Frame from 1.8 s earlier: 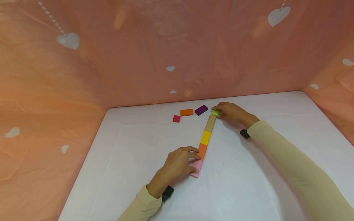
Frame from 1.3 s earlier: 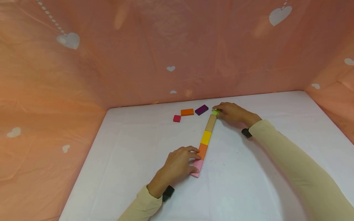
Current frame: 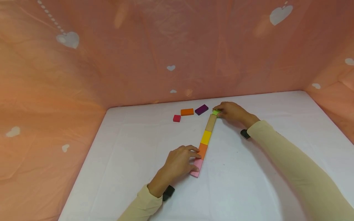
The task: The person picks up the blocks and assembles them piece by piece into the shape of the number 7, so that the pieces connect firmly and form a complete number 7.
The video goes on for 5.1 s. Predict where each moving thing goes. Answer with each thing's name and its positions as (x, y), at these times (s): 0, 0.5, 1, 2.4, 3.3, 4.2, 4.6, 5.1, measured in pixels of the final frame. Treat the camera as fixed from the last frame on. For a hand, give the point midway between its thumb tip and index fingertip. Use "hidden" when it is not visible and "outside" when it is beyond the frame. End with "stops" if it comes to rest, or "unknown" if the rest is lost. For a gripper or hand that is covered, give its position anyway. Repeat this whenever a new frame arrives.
left hand: (198, 164) (199, 148) (195, 115) (197, 109) (199, 113) stops

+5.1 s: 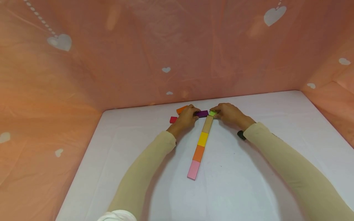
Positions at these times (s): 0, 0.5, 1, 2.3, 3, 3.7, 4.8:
orange rectangular block: (181, 110) (181, 110) hidden (184, 110) (185, 110) (186, 113) (189, 115)
left hand: (198, 115) (198, 115) (196, 114) (181, 112) (182, 110) (183, 114) (184, 117)

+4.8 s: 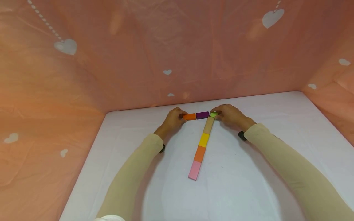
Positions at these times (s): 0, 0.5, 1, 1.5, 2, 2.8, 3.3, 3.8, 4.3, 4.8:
small red square block: (174, 120) (174, 120) (174, 120) (174, 120) (175, 121) (176, 118) (178, 115) (179, 116) stops
left hand: (185, 118) (186, 118) (184, 117) (173, 120) (173, 121) (174, 119) (176, 115) (177, 117) stops

